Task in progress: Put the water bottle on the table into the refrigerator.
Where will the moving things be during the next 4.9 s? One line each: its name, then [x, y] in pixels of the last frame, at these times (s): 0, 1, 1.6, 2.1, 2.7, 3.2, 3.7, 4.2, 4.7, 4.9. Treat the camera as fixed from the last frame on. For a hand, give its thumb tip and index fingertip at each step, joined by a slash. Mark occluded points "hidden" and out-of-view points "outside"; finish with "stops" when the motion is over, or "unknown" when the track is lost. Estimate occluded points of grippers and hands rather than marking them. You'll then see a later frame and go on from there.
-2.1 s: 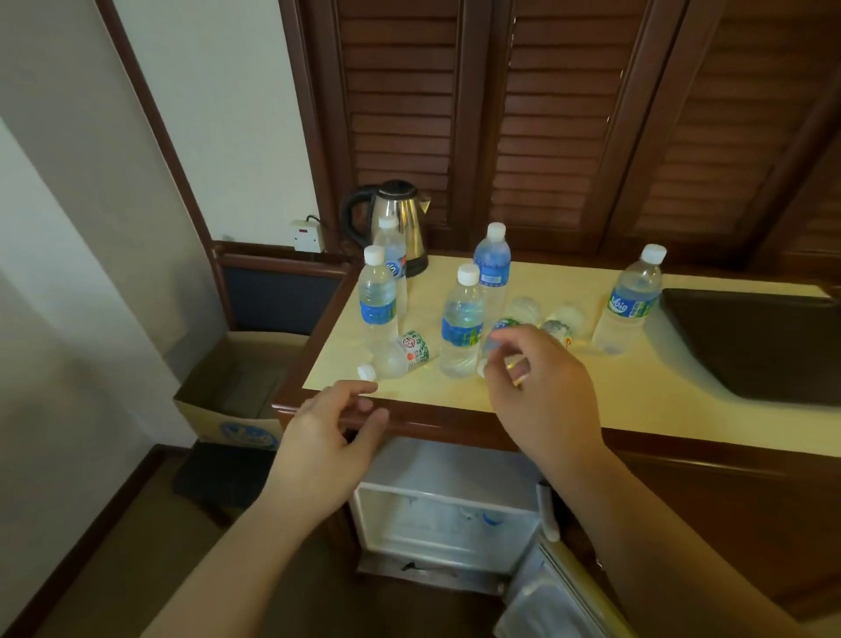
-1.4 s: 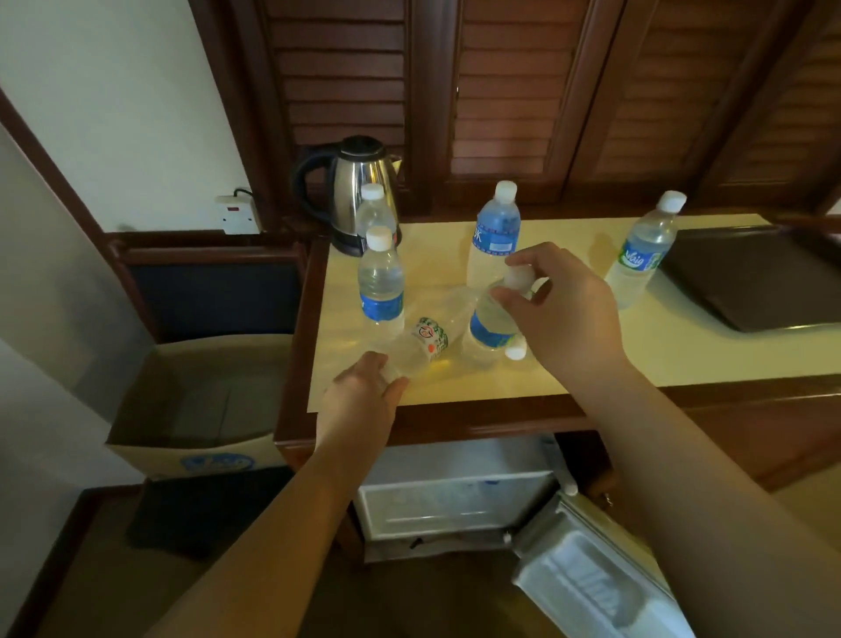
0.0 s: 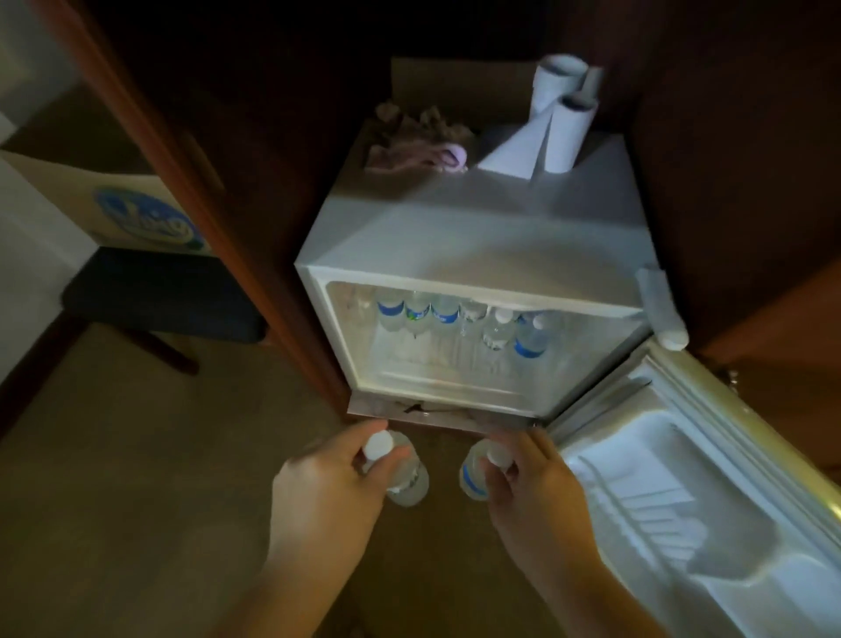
water bottle with white patterned label: [399, 474] [390, 400] [405, 355] [428, 333] [442, 326] [431, 323] stops
water bottle with blue label: [481, 472] [458, 342] [462, 335] stops
left hand: [402, 463]/[389, 425] [398, 388]/[389, 369] [416, 338]/[408, 322] [437, 316]/[432, 300] [447, 310]/[441, 311] [451, 397]/[444, 368] outside unknown
right hand: [486, 473]/[484, 449] [466, 332]/[466, 316] [475, 339]/[467, 328] [527, 297]/[537, 267] [527, 295]/[532, 267] [526, 298]/[539, 265] [630, 136]/[612, 46] unknown

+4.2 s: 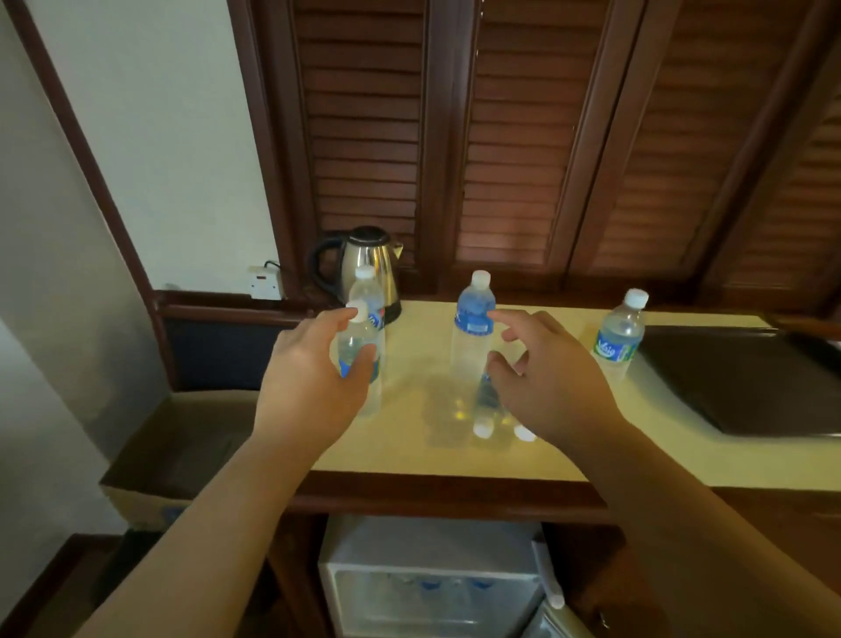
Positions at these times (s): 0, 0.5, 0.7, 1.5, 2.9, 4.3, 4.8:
water bottle with blue and green label: [357, 355] [363, 356] [362, 364] outside outside hidden hidden
water bottle with blue label: [473, 322] [467, 322] [460, 328] outside [381, 569] [389, 569] [389, 569]
left hand: [370, 347]/[352, 309] [364, 310]/[356, 297] [365, 323]/[359, 313] outside outside [361, 582]/[363, 567] unknown
right hand: [491, 352]/[491, 309] [460, 286]/[468, 279] [465, 295]/[473, 287] outside [380, 558]/[383, 548] [448, 535]/[455, 508] [448, 536]/[455, 508]

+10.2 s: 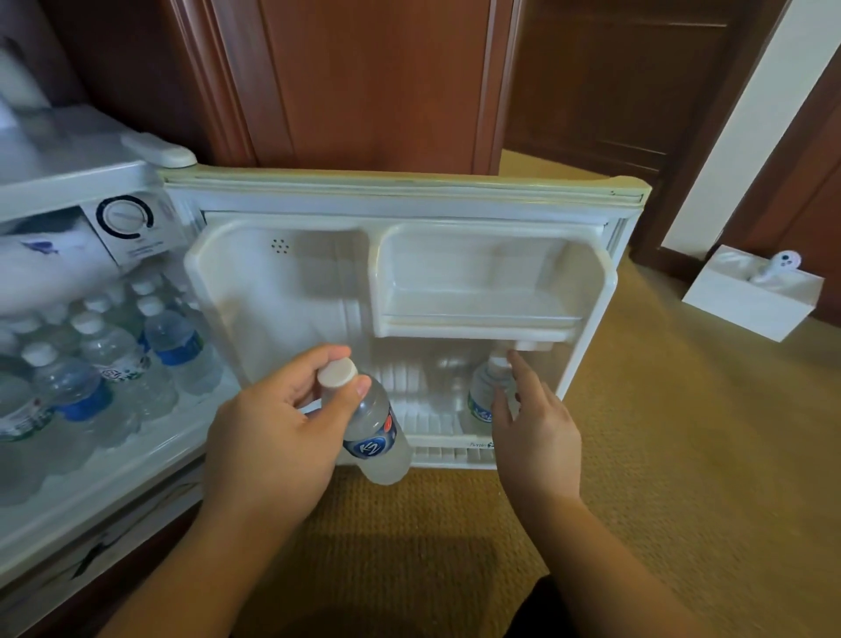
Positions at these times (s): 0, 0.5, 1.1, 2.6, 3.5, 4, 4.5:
water bottle with blue and red label: [368, 428] [365, 406] [362, 381] [440, 390] hidden hidden hidden
left hand: [359, 380]/[350, 355] [363, 359]/[341, 326] [357, 336]/[335, 314] [446, 372]/[416, 338] unknown
right hand: [496, 397]/[512, 353] [536, 199]/[553, 150] [503, 179]/[504, 168] [502, 182]/[504, 170] unknown

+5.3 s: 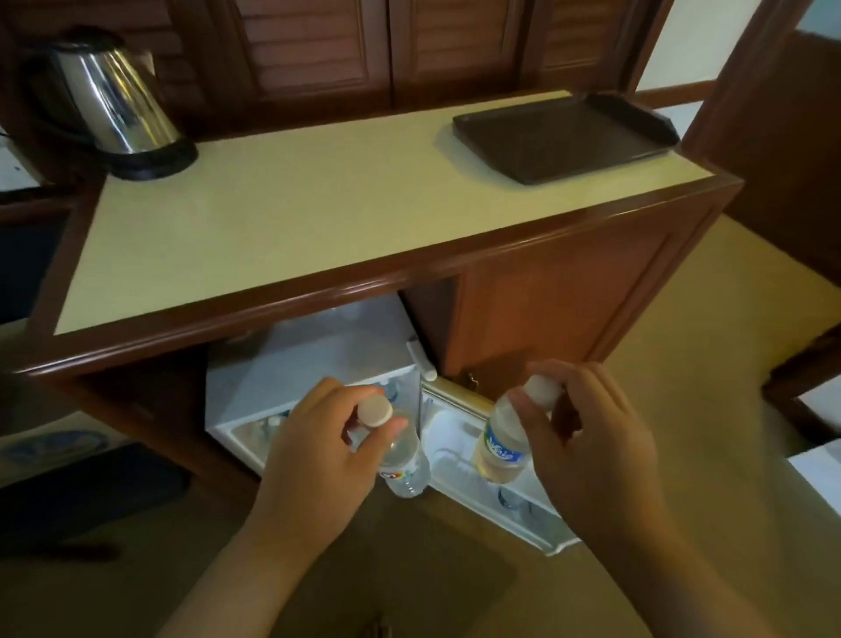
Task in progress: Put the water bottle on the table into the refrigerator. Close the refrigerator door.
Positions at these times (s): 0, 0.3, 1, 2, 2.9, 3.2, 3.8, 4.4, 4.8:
water bottle with white and red label: [398, 455] [400, 481] [417, 482] [435, 482] [449, 476] [448, 478] [431, 465] stops
water bottle with blue and green label: [510, 435] [477, 480] [458, 490] [462, 484] stops
white mini refrigerator door: [493, 467] [493, 467] [493, 467] [493, 467] [493, 467] [493, 467] [513, 478] [509, 491] [461, 515]
left hand: [403, 424]/[389, 400] [413, 460]/[401, 440] [419, 466]/[415, 458] [446, 463]/[443, 454] [452, 457]/[451, 449] [451, 462]/[455, 444] [329, 392]/[306, 375] [315, 405]/[303, 380] [298, 435]/[281, 403]
right hand: [515, 403]/[529, 379] [478, 474]/[488, 449] [455, 495]/[459, 485] [459, 501]/[460, 494] [534, 439]/[553, 448] [535, 439]/[554, 449] [536, 437]/[552, 440] [515, 461]/[532, 455] [471, 497]/[487, 497]

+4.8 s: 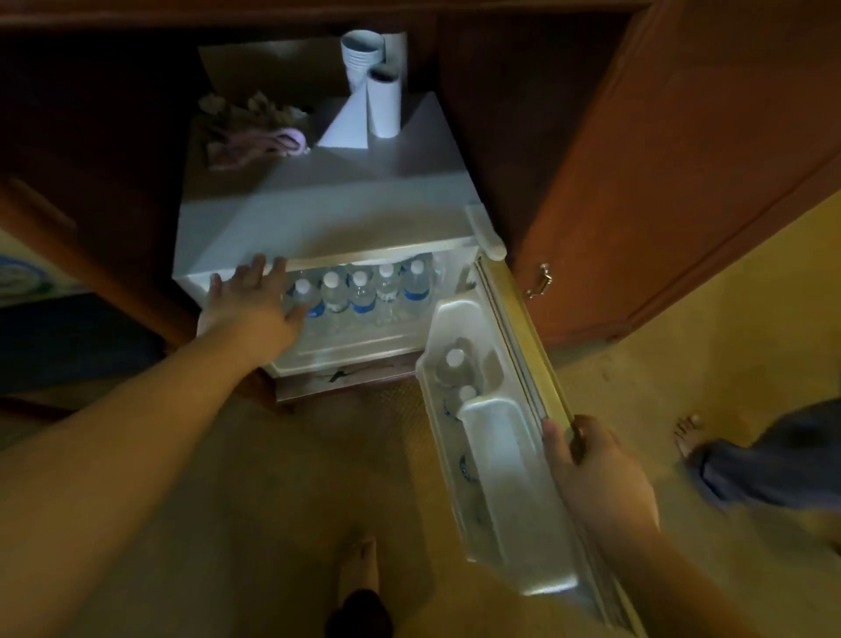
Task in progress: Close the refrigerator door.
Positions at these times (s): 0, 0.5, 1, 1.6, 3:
white mini refrigerator door: [513, 441] [432, 428] [380, 368] [383, 315] [371, 311]
left hand: [302, 301]/[280, 255] [272, 300]/[233, 252] [276, 288]/[234, 250] [291, 295]/[228, 248] [299, 320]/[224, 255]
right hand: [553, 420]/[565, 423] [431, 389]/[438, 340] [358, 349]/[377, 297] [332, 305]/[355, 252] [336, 332]/[352, 246]

